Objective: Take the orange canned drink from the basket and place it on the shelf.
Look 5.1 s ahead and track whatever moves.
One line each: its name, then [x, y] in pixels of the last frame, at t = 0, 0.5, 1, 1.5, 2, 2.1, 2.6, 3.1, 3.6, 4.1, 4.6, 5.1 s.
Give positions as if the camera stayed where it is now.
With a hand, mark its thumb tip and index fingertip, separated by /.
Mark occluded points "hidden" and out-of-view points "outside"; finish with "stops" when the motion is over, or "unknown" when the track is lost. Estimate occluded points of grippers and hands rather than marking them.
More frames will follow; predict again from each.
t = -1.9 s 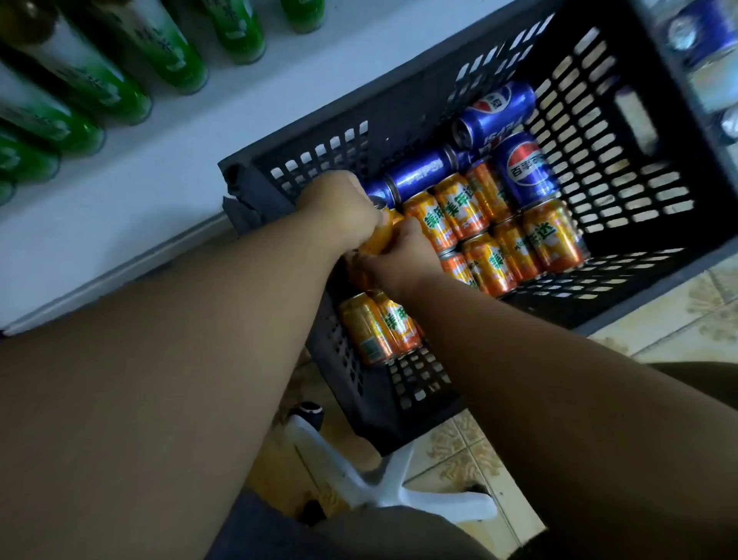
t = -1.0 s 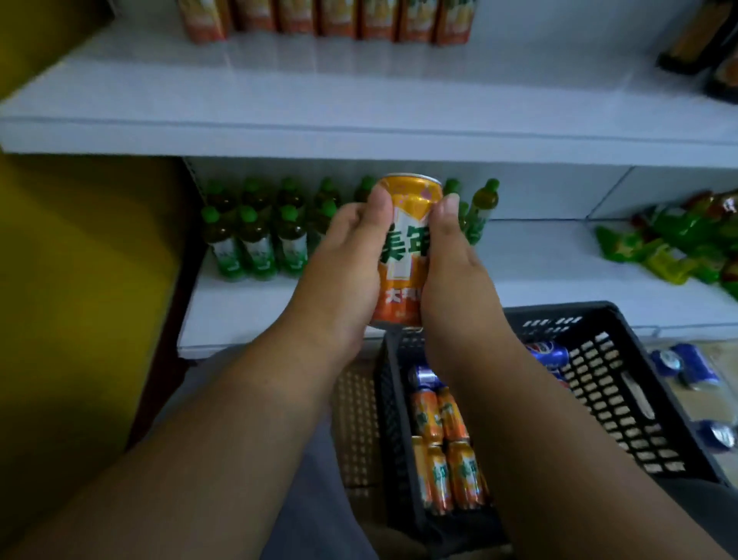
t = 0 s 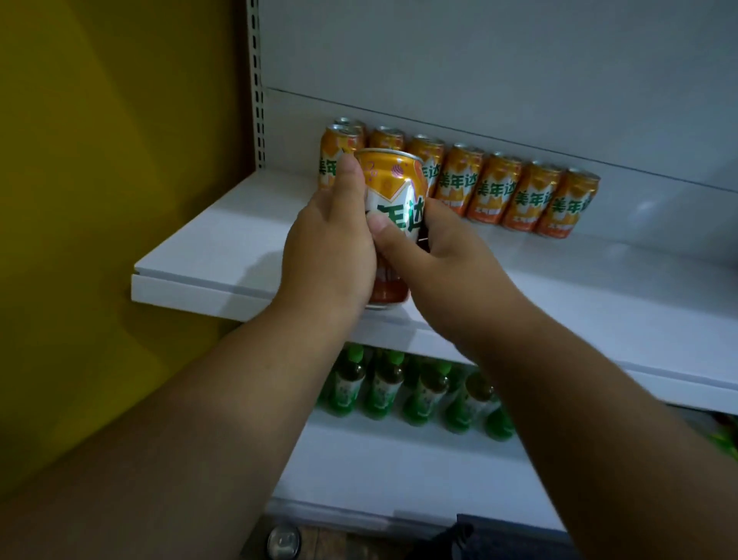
orange Mirinda can: [390, 225] [387, 194] [388, 179] [387, 176] [381, 170] stops
left hand: [350, 154]/[389, 187] [327, 178]/[313, 167] [357, 201]/[347, 183] [355, 196]/[346, 182] [368, 192]/[368, 162] [395, 207]/[406, 172] [633, 559]/[679, 515] outside outside outside outside outside
right hand: [369, 212]/[369, 217] [371, 190]/[386, 186] [366, 181]/[401, 167] [365, 178]/[400, 166] [385, 197]/[419, 164] [409, 217]/[428, 179] outside/[693, 531] outside outside outside outside outside

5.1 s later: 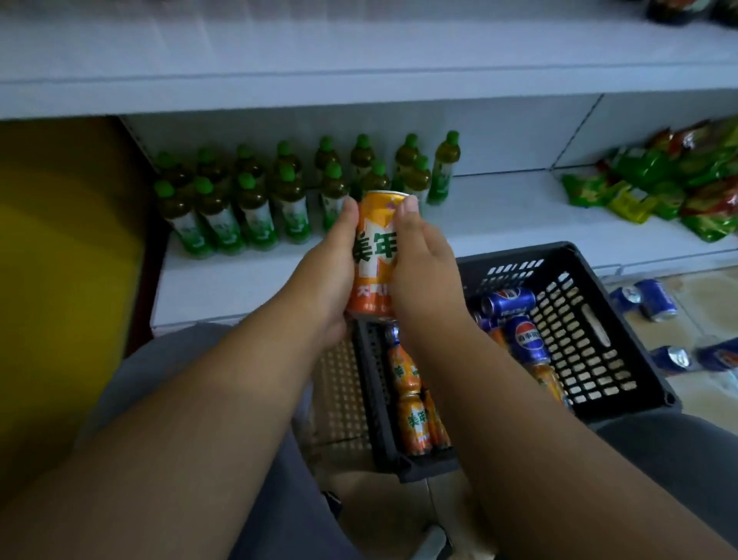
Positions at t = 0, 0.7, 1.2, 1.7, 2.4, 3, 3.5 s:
orange Mirinda can: [376, 254] outside outside outside outside outside outside
left hand: [353, 199]/[399, 232] outside outside outside outside outside [455, 164]/[481, 103]
right hand: [405, 200]/[381, 225] outside outside outside outside outside [468, 167]/[494, 120]

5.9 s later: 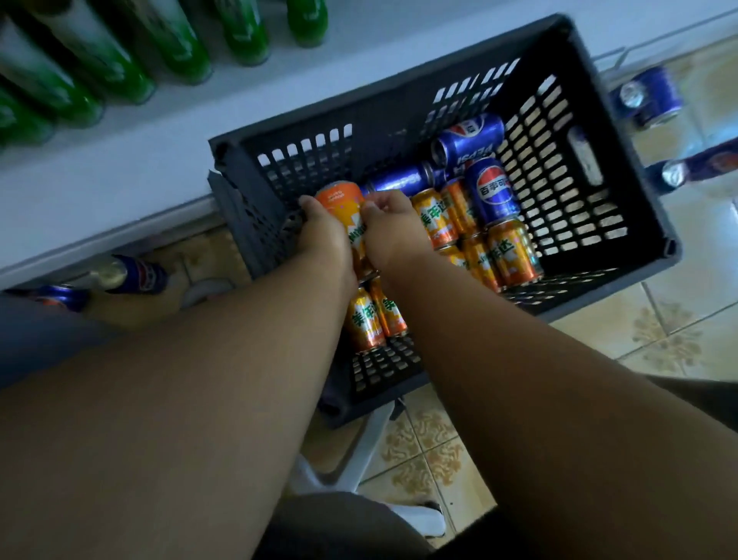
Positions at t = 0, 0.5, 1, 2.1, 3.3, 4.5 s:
orange Mirinda can: [347, 225] [242, 245] hidden hidden hidden hidden
right hand: [369, 203]/[358, 205] [323, 156]/[298, 161] outside/[258, 58] outside unknown

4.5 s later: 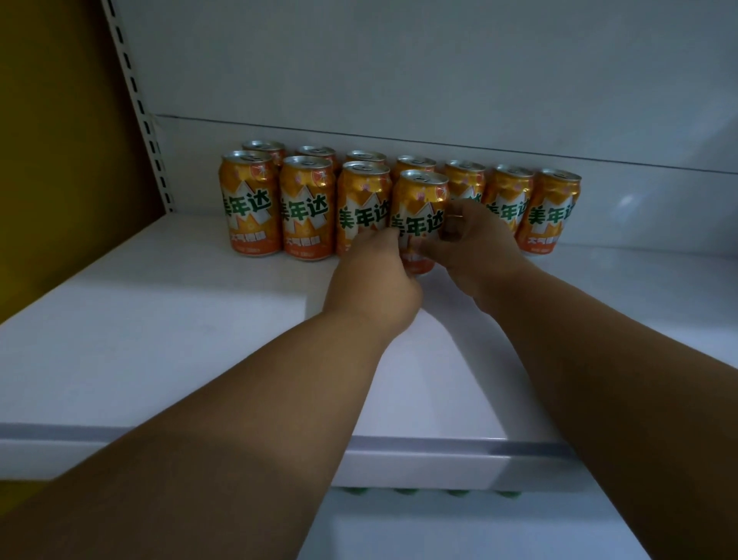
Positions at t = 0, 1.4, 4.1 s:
left hand: [405, 268]/[404, 234] outside outside
right hand: [410, 243]/[423, 216] outside outside

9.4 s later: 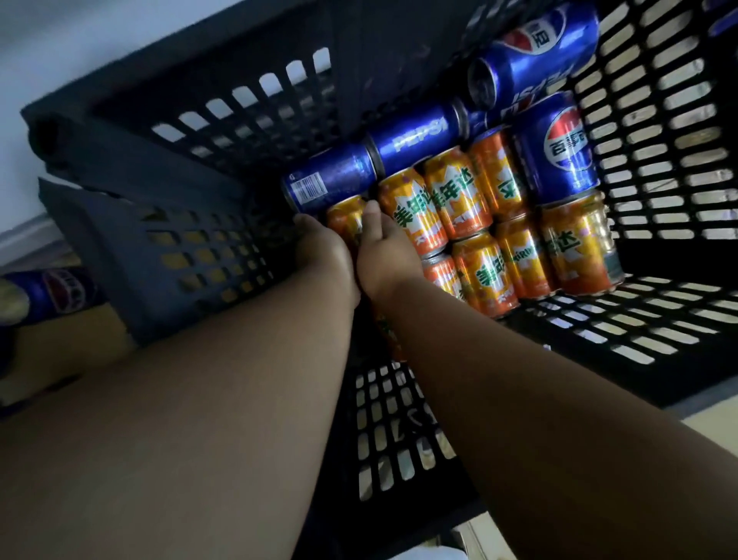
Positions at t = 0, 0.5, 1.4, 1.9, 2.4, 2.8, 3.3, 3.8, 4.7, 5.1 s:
orange Mirinda can: [349, 225] [379, 250] hidden hidden hidden hidden hidden hidden hidden hidden
left hand: [305, 212]/[340, 224] [305, 187]/[365, 226] unknown
right hand: [371, 201]/[362, 221] [423, 186]/[393, 213] unknown

